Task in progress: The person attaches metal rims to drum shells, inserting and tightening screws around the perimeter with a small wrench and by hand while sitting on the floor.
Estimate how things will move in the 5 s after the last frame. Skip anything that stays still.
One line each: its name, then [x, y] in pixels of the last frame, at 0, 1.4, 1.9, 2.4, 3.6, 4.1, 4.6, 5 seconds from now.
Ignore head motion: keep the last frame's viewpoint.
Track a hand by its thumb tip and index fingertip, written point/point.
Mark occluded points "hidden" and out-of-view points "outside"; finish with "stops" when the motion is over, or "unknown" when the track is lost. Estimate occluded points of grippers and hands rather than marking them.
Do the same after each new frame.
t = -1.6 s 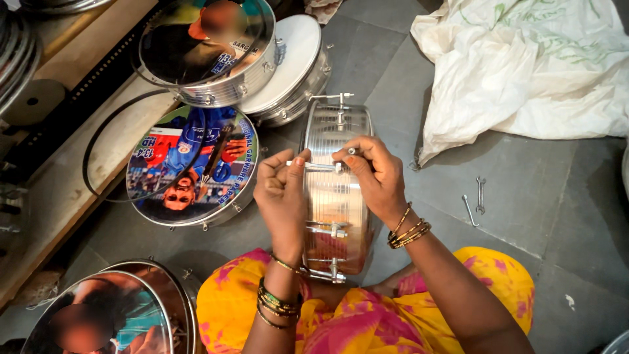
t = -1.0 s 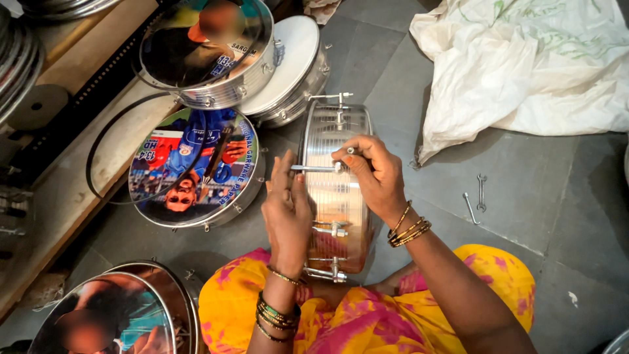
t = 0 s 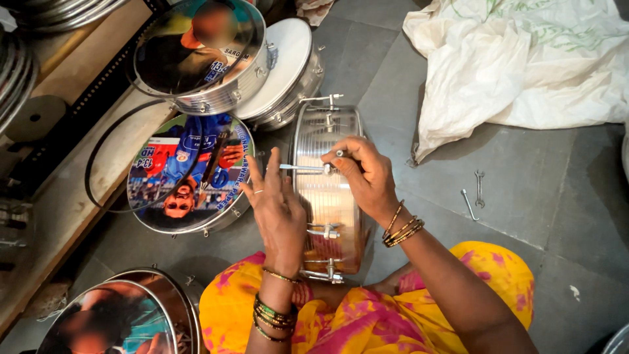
metal hook bolt: [304, 168] [304, 171] [301, 173] [310, 173] [314, 171] [324, 170] [318, 171] [318, 174]
small metal sleeve nut: [339, 153] hidden hidden hidden [355, 150] [364, 163] [358, 171] [355, 171]
left hand: [286, 184]/[275, 152] [308, 182]/[285, 148] [330, 203]/[308, 157] [295, 189]/[283, 167] [308, 181]/[278, 152] [312, 181]/[289, 160] [306, 182]/[289, 169] [307, 184]/[290, 172]
right hand: [338, 158]/[337, 149] [322, 175]/[319, 166] [327, 173]/[324, 165] [323, 174]/[323, 167] [352, 158]/[346, 140] [369, 170]/[365, 156] [362, 176]/[359, 163] [360, 174]/[355, 162]

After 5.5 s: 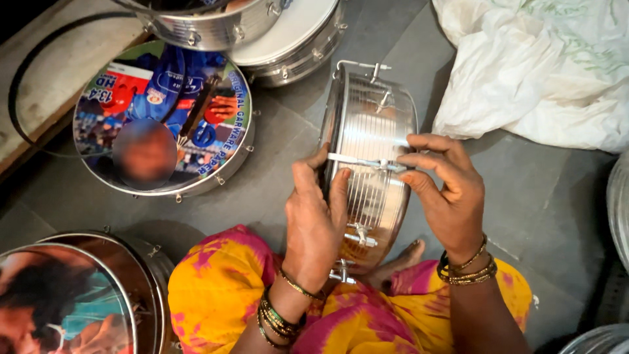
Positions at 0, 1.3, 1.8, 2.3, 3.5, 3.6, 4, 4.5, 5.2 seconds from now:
small metal sleeve nut: [397, 167] [391, 166] [392, 166] [388, 163] stops
right hand: [401, 174]/[403, 158] [399, 162]/[400, 159] [389, 173]/[398, 158] [393, 170]/[397, 161] [416, 165]/[404, 157] [424, 172]/[403, 160] [420, 169]/[395, 158] [420, 167]/[396, 158] [424, 171]/[399, 155]

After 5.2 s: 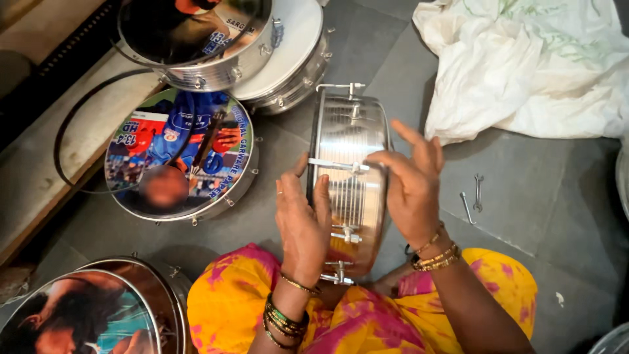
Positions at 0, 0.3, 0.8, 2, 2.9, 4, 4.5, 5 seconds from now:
ribbed steel drum shell: [349, 187] [350, 188] [351, 190] [348, 189] [345, 188] [330, 180] [341, 182] [337, 194]
metal hook bolt: [335, 164] [337, 165] [338, 167] [336, 165] [333, 165] [335, 197] stops
small metal sleeve nut: [364, 168] [365, 169] [366, 171] [364, 168] [359, 167] [349, 196] stops
metal hook bolt: [467, 208] [467, 208] [467, 208] [467, 208] [467, 208] [467, 208] [465, 201] [493, 197]
left hand: [322, 178]/[303, 159] [326, 180]/[305, 158] [327, 181]/[306, 160] [325, 180]/[303, 160] [319, 178]/[299, 157] [286, 160]/[280, 134] [307, 158]/[288, 131] [305, 162]/[284, 131]
right hand: [399, 171]/[372, 159] [387, 170]/[369, 160] [363, 178]/[371, 164] [361, 175]/[368, 166] [357, 171]/[360, 163] [471, 205]/[472, 197] [469, 212]/[472, 209] [504, 150]/[498, 143]

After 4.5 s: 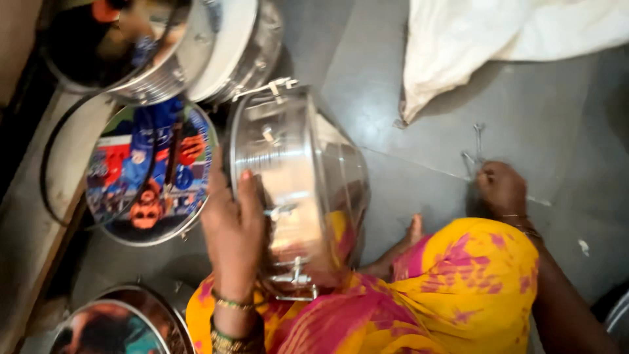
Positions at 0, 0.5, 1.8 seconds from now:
ribbed steel drum shell: [295, 192] [291, 208] [294, 223]
metal hook bolt: [470, 163] [474, 181] [285, 201]
left hand: [245, 177]/[220, 148] [245, 181]/[216, 150] [273, 194]/[245, 163]
right hand: [479, 172]/[483, 168] [490, 112]/[482, 103] [323, 144]/[314, 104]

